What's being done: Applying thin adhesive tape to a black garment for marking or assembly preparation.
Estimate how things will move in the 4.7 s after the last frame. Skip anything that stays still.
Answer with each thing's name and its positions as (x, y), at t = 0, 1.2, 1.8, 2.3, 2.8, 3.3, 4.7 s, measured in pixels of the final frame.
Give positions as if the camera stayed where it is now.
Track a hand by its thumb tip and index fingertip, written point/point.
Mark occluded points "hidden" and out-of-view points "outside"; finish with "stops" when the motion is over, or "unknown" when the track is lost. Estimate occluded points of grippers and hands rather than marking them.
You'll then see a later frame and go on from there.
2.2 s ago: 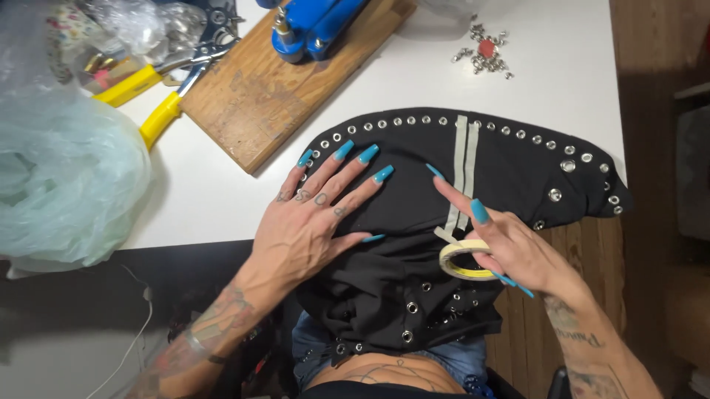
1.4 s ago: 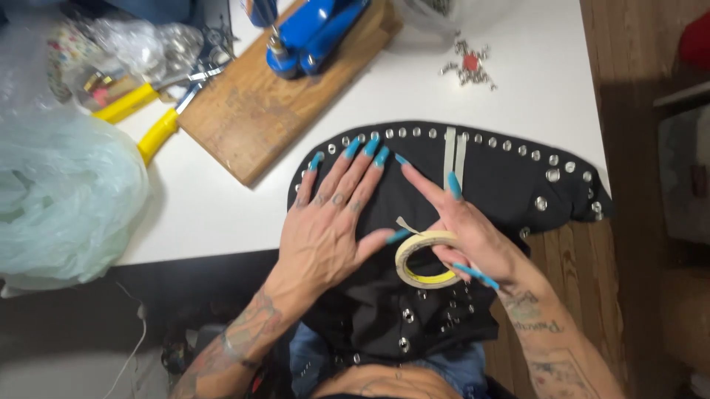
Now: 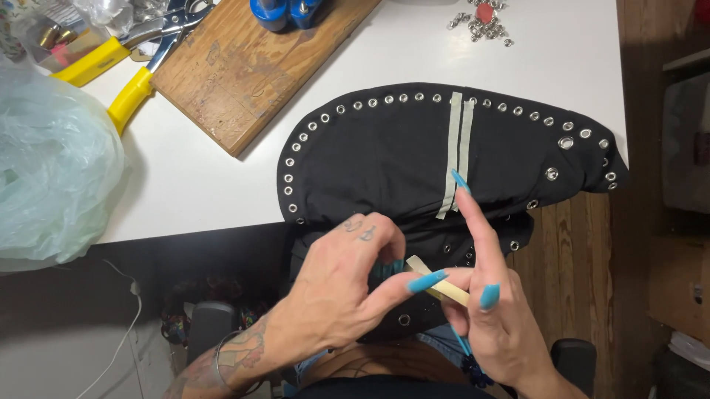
roll of thin masking tape: (442, 287) (391, 314) (380, 307) stops
left hand: (423, 275)/(394, 261) (369, 77)/(338, 72) (380, 85)/(345, 78) (382, 83)/(372, 81) (380, 88)/(370, 69) (378, 90)/(369, 61) (376, 87)/(365, 68)
right hand: (485, 291)/(460, 192) (391, 271)/(359, 294) (374, 270)/(348, 295) (372, 271)/(349, 296) (376, 272)/(349, 296) (380, 269)/(351, 295) (381, 276)/(352, 300)

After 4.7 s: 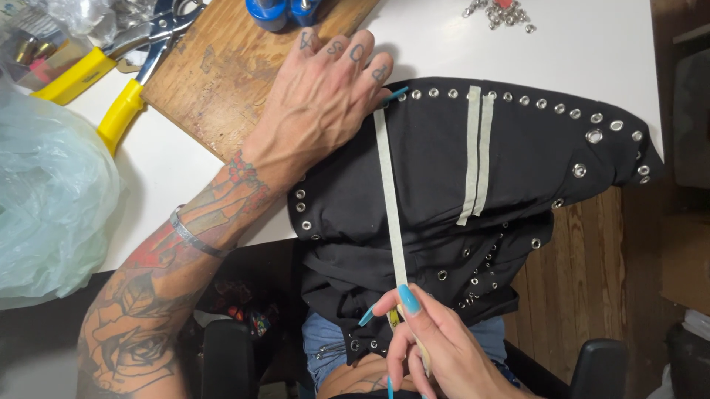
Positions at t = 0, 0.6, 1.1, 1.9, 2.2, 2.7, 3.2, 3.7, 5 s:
left hand: (387, 87)/(374, 66) (388, 89)/(376, 64) (387, 92)/(376, 67) (387, 92)/(377, 66) (388, 92)/(377, 68) (390, 92)/(374, 71) (391, 92)/(373, 72) (392, 94)/(375, 73) (366, 238)/(428, 158)
right hand: (404, 294)/(373, 320) (402, 287)/(374, 318) (399, 297)/(375, 321) (405, 294)/(374, 322) (397, 291)/(370, 322) (393, 291)/(364, 321) (400, 298)/(369, 318) (406, 300)/(374, 314) (401, 279)/(371, 302)

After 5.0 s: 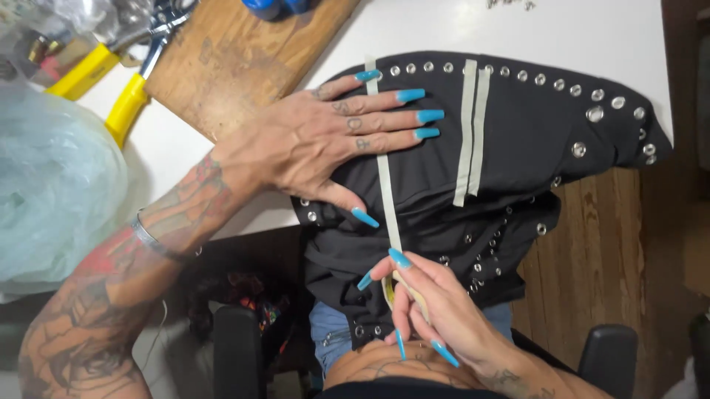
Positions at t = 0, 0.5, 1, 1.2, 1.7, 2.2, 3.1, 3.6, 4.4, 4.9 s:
roll of thin masking tape: (404, 297) (383, 308) (392, 303) (394, 301) (393, 299) (394, 304) (389, 296) (405, 296) (404, 302) (391, 317)
strip of masking tape: (383, 161) (381, 158) (382, 157) (383, 156) (381, 155) (378, 157) (373, 157) (375, 154) (376, 150) (372, 137)
left hand: (361, 218)/(421, 135) (357, 219)/(420, 132) (355, 221)/(420, 133) (356, 220)/(418, 132) (363, 171)/(379, 100) (359, 225)/(362, 143) (390, 203)/(373, 126) (391, 203)/(372, 125) (390, 209)/(374, 127) (390, 213)/(373, 129)
right hand: (398, 259)/(370, 282) (374, 279)/(343, 285) (390, 261)/(354, 283) (393, 265)/(360, 282) (387, 259)/(355, 278) (387, 265)/(357, 284) (383, 260)/(355, 281) (393, 271)/(383, 255) (378, 232)/(387, 244) (356, 294)/(348, 282)

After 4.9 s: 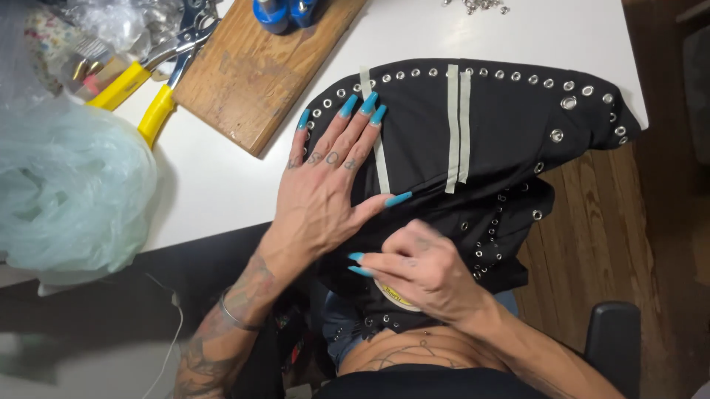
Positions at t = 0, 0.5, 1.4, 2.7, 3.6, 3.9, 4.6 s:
roll of thin masking tape: (399, 288) (416, 277) (457, 273) (461, 296) (414, 295) (407, 299) (408, 289)
strip of masking tape: hidden hidden (476, 244) (396, 214) (390, 148) (387, 150) (381, 146)
left hand: (395, 196)/(377, 122) (407, 213)/(389, 99) (468, 267)/(478, 244) (366, 150)/(376, 133) (378, 42)/(378, 40) (377, 47)/(378, 42) (368, 39)/(364, 50)
right hand: (367, 268)/(360, 257) (420, 268)/(429, 230) (447, 283)/(494, 207) (453, 282)/(423, 258) (408, 251)/(385, 274) (398, 250)/(376, 281) (398, 243)/(377, 272)

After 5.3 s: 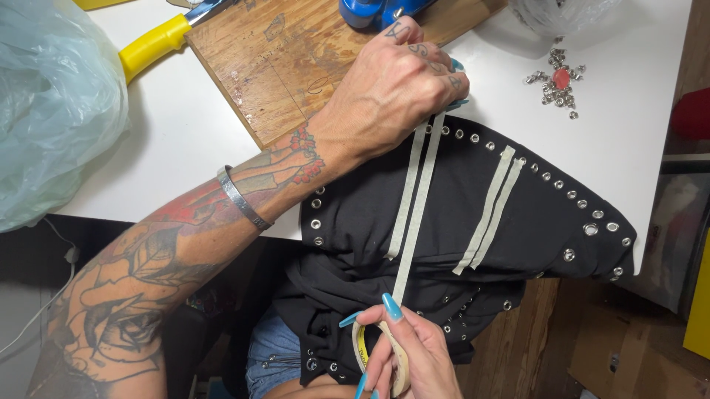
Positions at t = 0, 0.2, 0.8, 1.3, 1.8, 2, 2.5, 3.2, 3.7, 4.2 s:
roll of thin masking tape: (380, 355) (380, 354) (380, 354) (383, 357) (387, 355) (389, 358) (390, 366) (392, 371) (379, 372) (406, 368)
left hand: (454, 80)/(433, 97) (457, 79)/(434, 97) (457, 80)/(436, 101) (454, 79)/(464, 84) (390, 173)/(438, 161) (375, 173)/(432, 162) (381, 166)/(435, 158) (376, 162)/(431, 159) (377, 162)/(428, 164) (404, 168)/(458, 152)
right hand: (390, 302)/(354, 324) (390, 301)/(355, 322) (389, 301)/(356, 321) (389, 302)/(355, 323) (391, 301)/(357, 322) (394, 303)/(359, 323) (399, 313)/(360, 333) (417, 331)/(372, 336) (389, 316)/(355, 339) (414, 325)/(379, 343)

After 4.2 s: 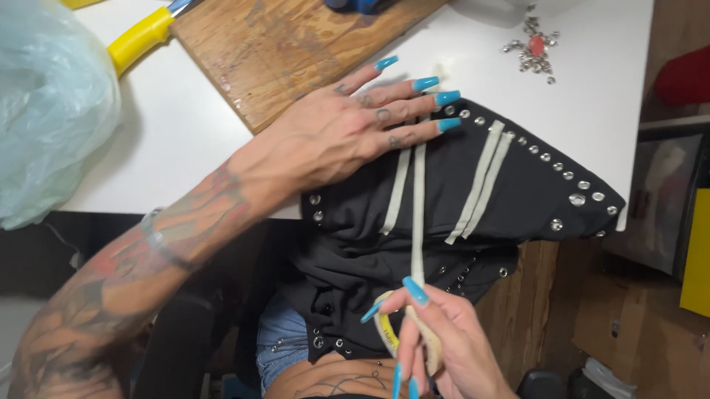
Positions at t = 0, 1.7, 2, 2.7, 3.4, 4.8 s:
roll of thin masking tape: (406, 332) (382, 322) (382, 316) (403, 336) (389, 342) (379, 335)
left hand: (390, 143)/(440, 124) (347, 161)/(393, 150) (371, 217)/(405, 187) (385, 216)/(414, 181) (372, 213)/(409, 183) (359, 214)/(407, 190)
right hand: (411, 292)/(379, 313) (384, 281)/(356, 297) (380, 271)/(352, 290) (411, 294)/(374, 317) (392, 297)/(363, 318) (378, 293)/(353, 311)

